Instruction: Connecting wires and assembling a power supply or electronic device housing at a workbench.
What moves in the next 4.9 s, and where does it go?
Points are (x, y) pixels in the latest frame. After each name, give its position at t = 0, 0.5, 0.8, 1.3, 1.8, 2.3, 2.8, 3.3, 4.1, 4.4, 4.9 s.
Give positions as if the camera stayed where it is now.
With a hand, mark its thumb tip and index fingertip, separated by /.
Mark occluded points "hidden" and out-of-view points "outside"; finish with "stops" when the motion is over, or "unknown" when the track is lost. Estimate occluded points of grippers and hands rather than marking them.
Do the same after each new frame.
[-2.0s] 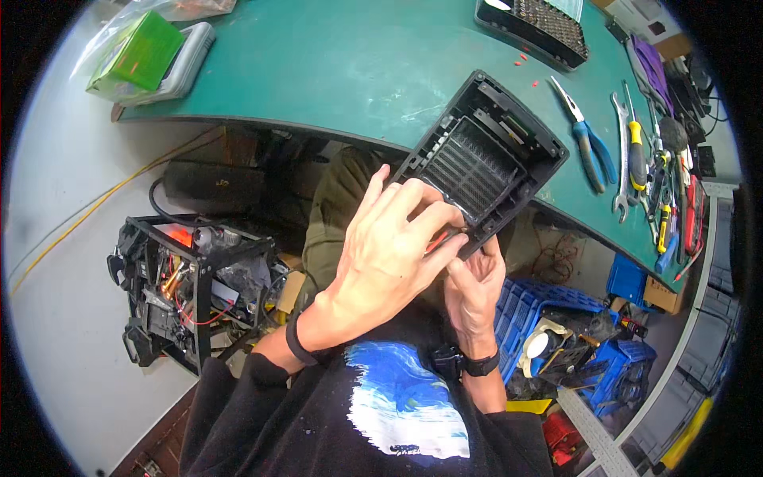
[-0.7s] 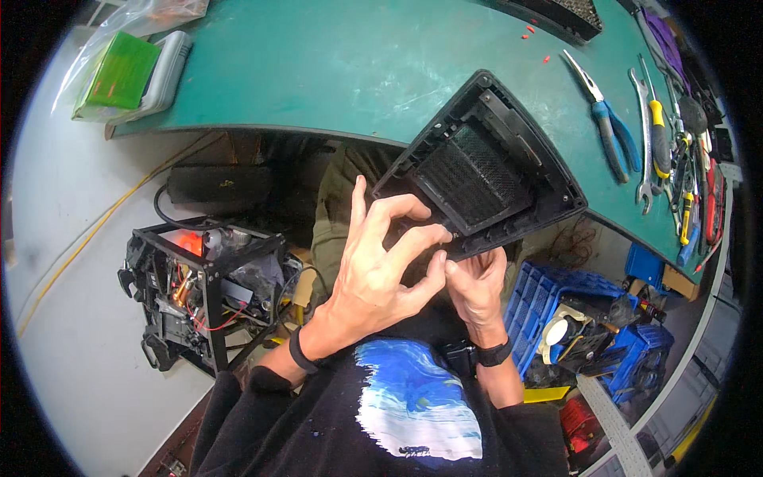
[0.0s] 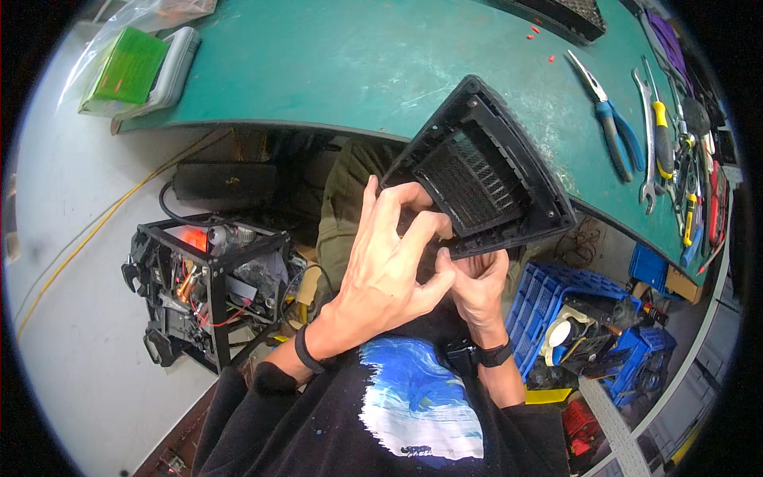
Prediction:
left hand: (438, 255)/(442, 225) (439, 255)/(441, 226) (441, 256)/(443, 227) (444, 255)/(444, 228) (442, 256)/(444, 228) (443, 251)/(441, 228) (446, 245)/(436, 228) (442, 245)/(443, 234) (436, 258)/(441, 234) (437, 262)/(447, 234) (450, 264)/(455, 235)
right hand: (438, 261)/(458, 215) (440, 264)/(462, 217) (441, 263)/(461, 217) (442, 262)/(460, 217) (445, 261)/(460, 216) (443, 264)/(459, 216) (456, 265)/(459, 212) (447, 270)/(458, 218) (448, 280)/(455, 219) (450, 281)/(460, 222) (457, 282)/(469, 238)

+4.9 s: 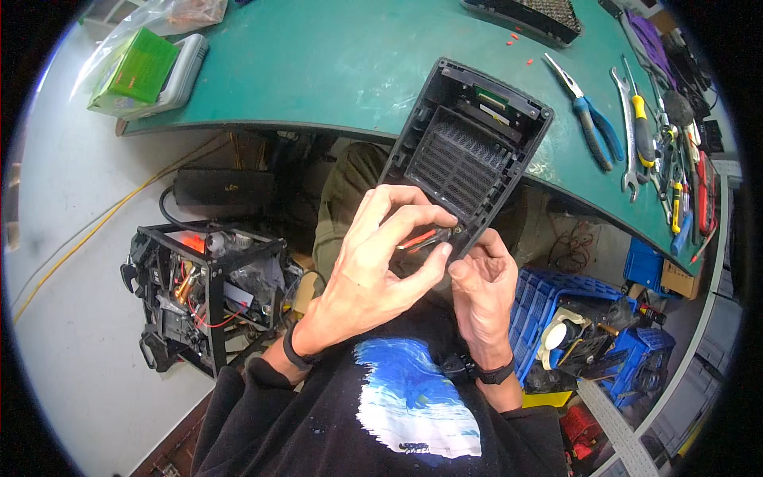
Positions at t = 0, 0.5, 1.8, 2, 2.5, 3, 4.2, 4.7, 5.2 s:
black vented plastic housing: (463, 160) (456, 148) (389, 80) (396, 93) (378, 91) (359, 86) (381, 96) (367, 97) (352, 99)
left hand: (442, 253)/(445, 224) (445, 228)/(441, 214) (338, 137)/(326, 116) (341, 141)/(336, 110) (320, 137)/(318, 109) (301, 131)/(313, 111) (326, 142)/(319, 115) (299, 148)/(308, 117) (292, 139)/(297, 117)
right hand: (449, 270)/(459, 230) (441, 273)/(469, 217) (404, 188)/(438, 133) (533, 183)/(562, 156) (646, 351)/(676, 368) unknown

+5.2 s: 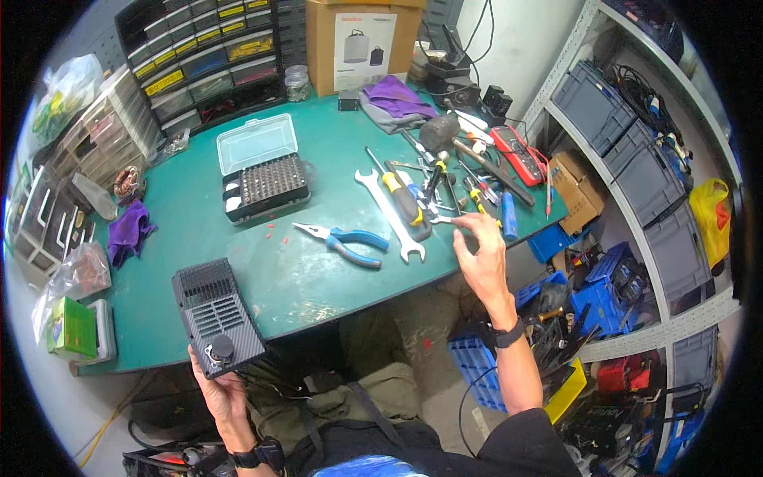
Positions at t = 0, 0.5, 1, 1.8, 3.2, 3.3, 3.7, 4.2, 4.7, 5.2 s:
black vented plastic housing: (218, 316) (209, 308) (207, 303) (217, 303) (222, 311) (219, 316) (205, 336) (196, 348) (201, 329) (198, 325)
left hand: (195, 363)/(191, 344) (188, 357)/(184, 336) (188, 349)/(184, 330) (196, 353)/(191, 331) (205, 360)/(198, 340) (196, 367)/(194, 345) (194, 385)/(192, 366) (189, 396)/(189, 378) (191, 397)/(196, 371) (182, 371)/(187, 362)
right hand: (458, 233)/(458, 222) (487, 219)/(488, 215) (487, 219)/(490, 216) (483, 219)/(487, 213) (479, 222)/(485, 214) (477, 223)/(482, 215) (475, 231)/(481, 220) (459, 237)/(468, 221) (455, 234)/(461, 223) (454, 229)/(460, 219)

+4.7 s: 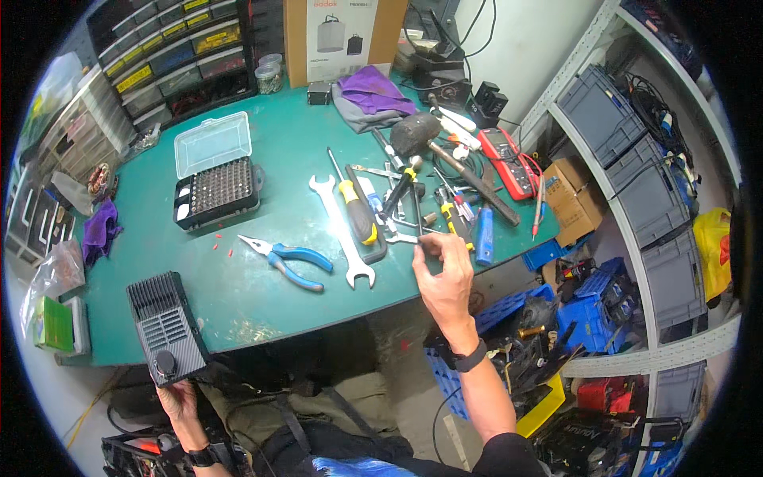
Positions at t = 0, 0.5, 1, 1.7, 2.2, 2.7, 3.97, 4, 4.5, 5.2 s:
black vented plastic housing: (166, 327) (165, 321) (171, 318) (172, 320) (183, 322) stops
left hand: (156, 392)/(160, 368) (150, 366)/(155, 357) (156, 364)/(154, 347) (153, 367)/(150, 347) (172, 365)/(162, 348) (177, 350)/(166, 347) (157, 365)/(155, 345) (156, 365)/(154, 345) stops
right hand: (419, 252)/(426, 241) (418, 246)/(425, 237) (419, 247)/(429, 236) (432, 240)/(436, 234) (440, 235)/(445, 230) (408, 244)/(414, 236) (369, 272)/(372, 245) (365, 274)/(368, 246) (383, 251)/(386, 230) (395, 237)/(396, 227)

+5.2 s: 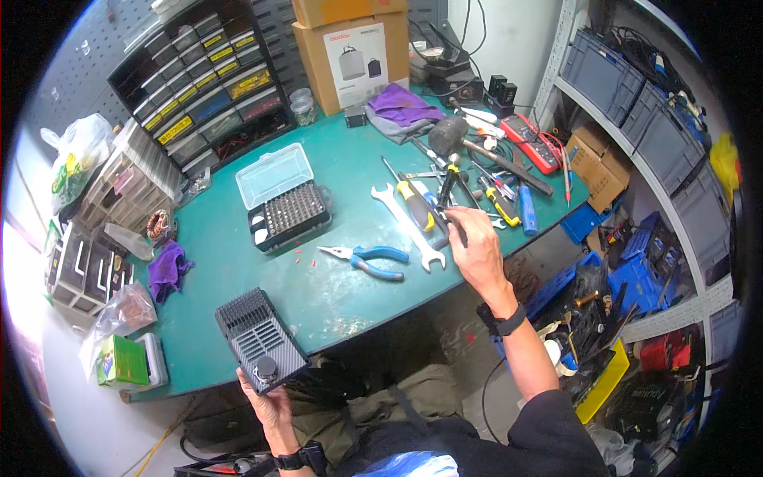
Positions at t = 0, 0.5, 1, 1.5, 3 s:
right hand: (454, 226)/(453, 218) (463, 228)/(459, 217) (480, 225)/(479, 217) (484, 228)/(487, 218) (483, 215)/(485, 208)

